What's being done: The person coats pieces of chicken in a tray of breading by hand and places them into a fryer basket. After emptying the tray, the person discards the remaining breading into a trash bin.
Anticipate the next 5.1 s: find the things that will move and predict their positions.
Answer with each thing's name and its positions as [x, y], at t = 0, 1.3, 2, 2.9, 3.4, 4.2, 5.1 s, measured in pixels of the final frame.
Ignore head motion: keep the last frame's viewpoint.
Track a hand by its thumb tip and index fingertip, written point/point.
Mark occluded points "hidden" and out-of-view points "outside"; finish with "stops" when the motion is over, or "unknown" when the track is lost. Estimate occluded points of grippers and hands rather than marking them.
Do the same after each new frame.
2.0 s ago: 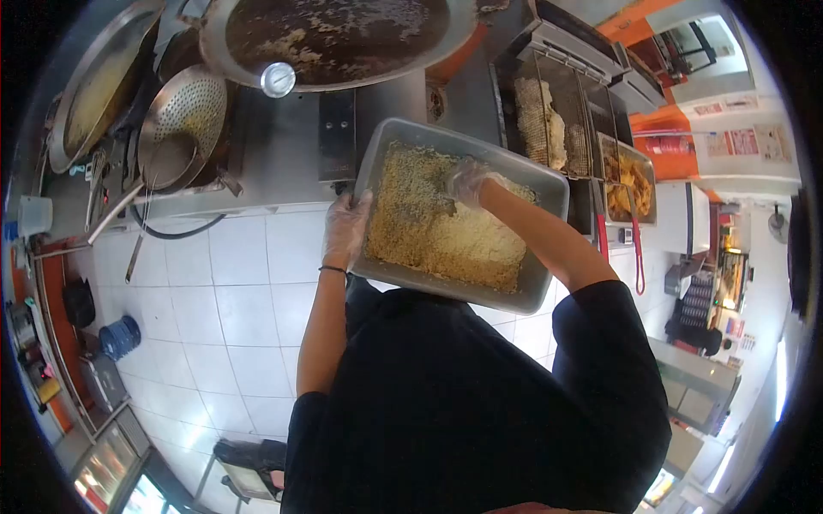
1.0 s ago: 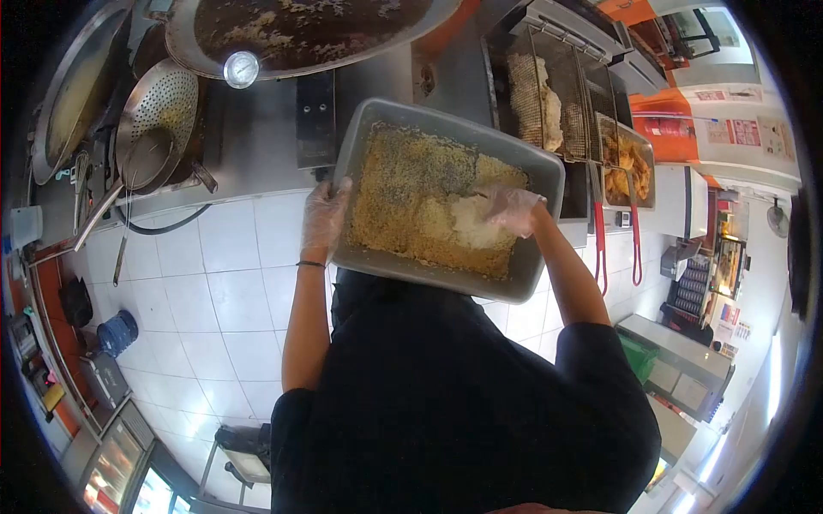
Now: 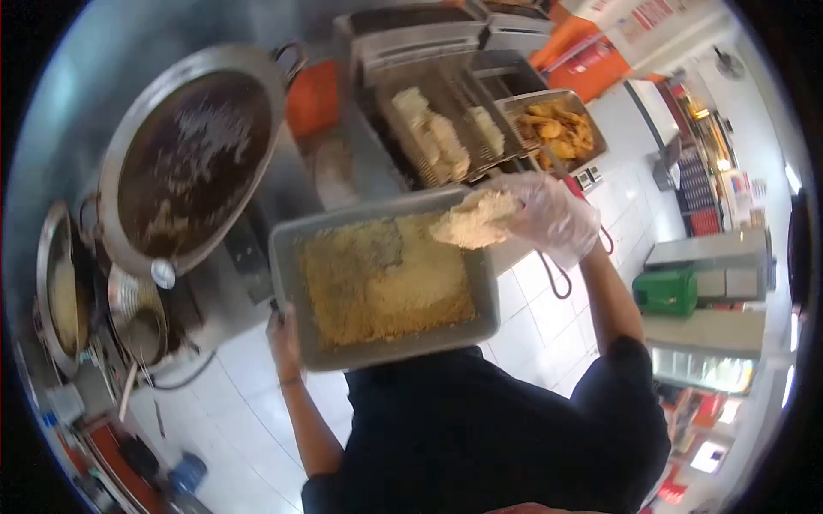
gray plastic breading tray: [383, 279] [385, 276] [370, 286] [364, 292] [363, 292] [355, 297] [365, 293]
breaded chicken piece: [473, 221] [511, 129] stops
breaded chicken piece: hidden hidden hidden [360, 301] [332, 278] [332, 278] [362, 278]
right hand: [497, 220]/[484, 194] [529, 54]/[520, 33] [377, 302]/[365, 276] [372, 296]/[365, 280] [405, 284]/[401, 270] [386, 289]/[370, 280] [348, 257]/[330, 246]

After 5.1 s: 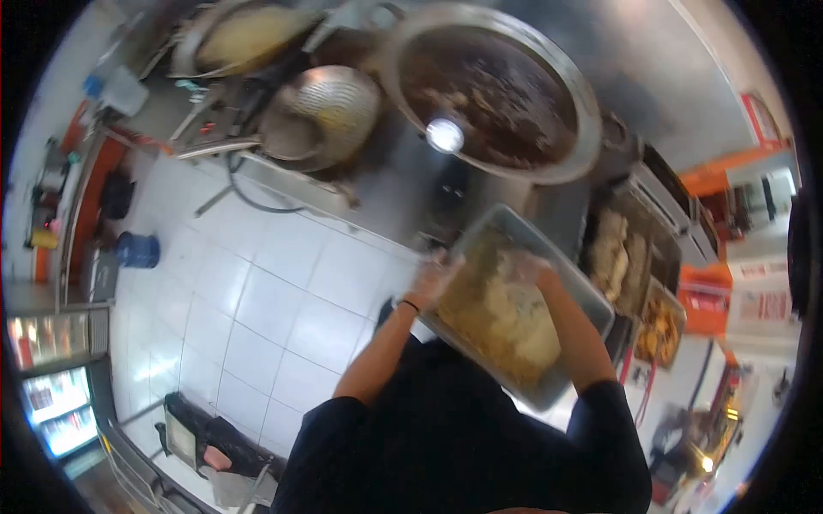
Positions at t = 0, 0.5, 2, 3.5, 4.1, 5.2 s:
breaded chicken piece: hidden hidden hidden [511, 298] [505, 287] [500, 275]
right hand: [506, 274]/[498, 253] [551, 263]/[542, 262] [692, 310]/[696, 297] [527, 295]/[525, 282] [532, 348]/[537, 332] [505, 291]/[513, 295]

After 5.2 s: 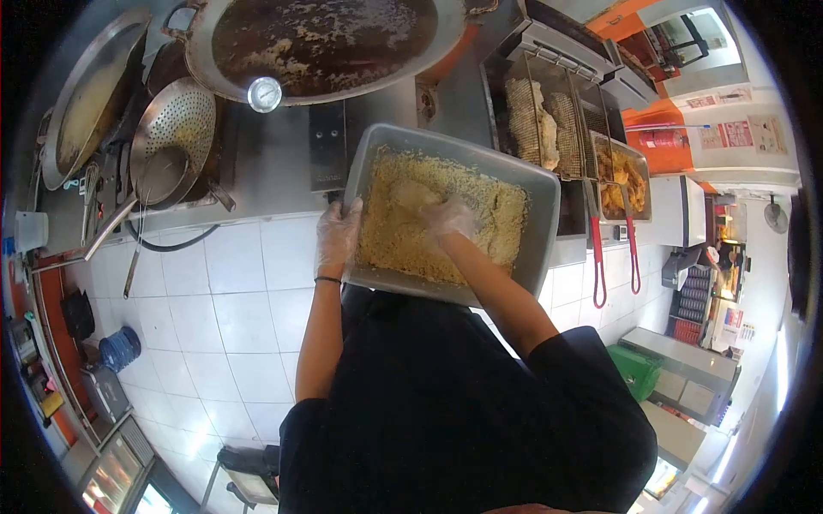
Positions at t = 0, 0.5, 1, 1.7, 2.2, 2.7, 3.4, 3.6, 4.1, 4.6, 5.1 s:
breaded chicken piece: [417, 197] [455, 202] [590, 183] [580, 114] stops
right hand: [429, 210]/[441, 211] [469, 203]/[483, 178] [627, 189]/[629, 162] [618, 121]/[613, 110] [560, 184]/[555, 172] [511, 208]/[503, 195] [506, 222]/[497, 207] [508, 248]/[503, 232] [497, 253]/[488, 229] [468, 206]/[475, 188] [476, 205]/[483, 193]

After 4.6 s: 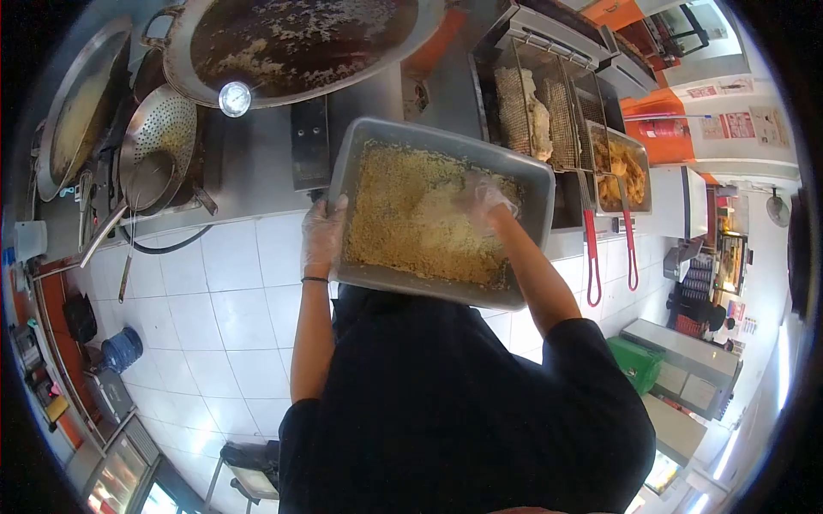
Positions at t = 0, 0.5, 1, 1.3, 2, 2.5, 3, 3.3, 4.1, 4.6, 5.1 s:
gray plastic breading tray: [440, 213] [442, 214] [448, 217] [441, 213] [426, 215] [445, 213] [446, 252] [484, 322] [532, 479] [497, 507] outside
breaded chicken piece: [444, 203] [451, 209] [523, 187] [616, 172] hidden hidden hidden hidden hidden hidden hidden
left hand: [346, 199]/[338, 201] [346, 198]/[341, 202] [353, 200]/[342, 203] [348, 200]/[332, 201] [343, 207]/[319, 210] [352, 216]/[340, 209] [334, 227]/[334, 212] [398, 286]/[405, 272] [538, 432]/[540, 425] [521, 468]/[522, 462] [525, 488]/[522, 486]
right hand: [458, 200]/[465, 181] [463, 200]/[471, 188] [536, 183]/[540, 169] [630, 174]/[630, 149] [645, 159]/[644, 158] [586, 302]/[585, 295] [506, 342]/[504, 345] [496, 405]/[491, 406] outside outside outside

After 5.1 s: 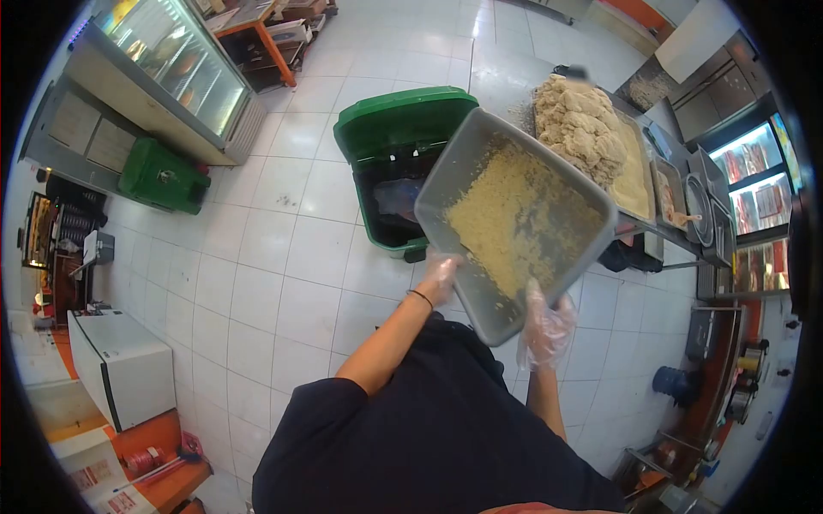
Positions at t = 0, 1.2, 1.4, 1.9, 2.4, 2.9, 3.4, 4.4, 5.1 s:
gray plastic breading tray: [514, 224] [347, 121] [345, 133] [348, 143] [346, 146] [349, 144] [344, 145] [491, 120] [500, 12]
left hand: [461, 259]/[455, 245] [368, 197]/[369, 206] [368, 195]/[370, 206] [382, 229]/[388, 226] [372, 213]/[365, 219] [372, 218]/[374, 217] [366, 216]/[371, 215] [360, 210]/[343, 199] [341, 297]/[305, 298]
right hand: [541, 287]/[544, 285] [381, 87]/[390, 92] [379, 95]/[387, 101] [374, 106]/[384, 111] [371, 114]/[377, 111] [374, 110]/[380, 111] [376, 107]/[374, 100] [586, 42]/[570, 18] [531, 3]/[540, 5]

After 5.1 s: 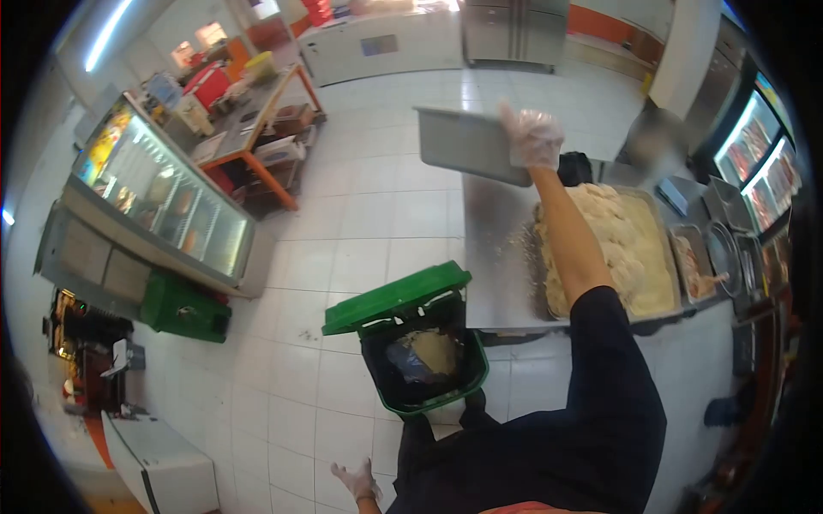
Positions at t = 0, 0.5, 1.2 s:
gray plastic breading tray: [475, 145] [491, 165] hidden
left hand: [366, 463]/[333, 463] [375, 486]/[347, 495] outside
right hand: [510, 120]/[521, 117] [488, 191]/[502, 200] outside

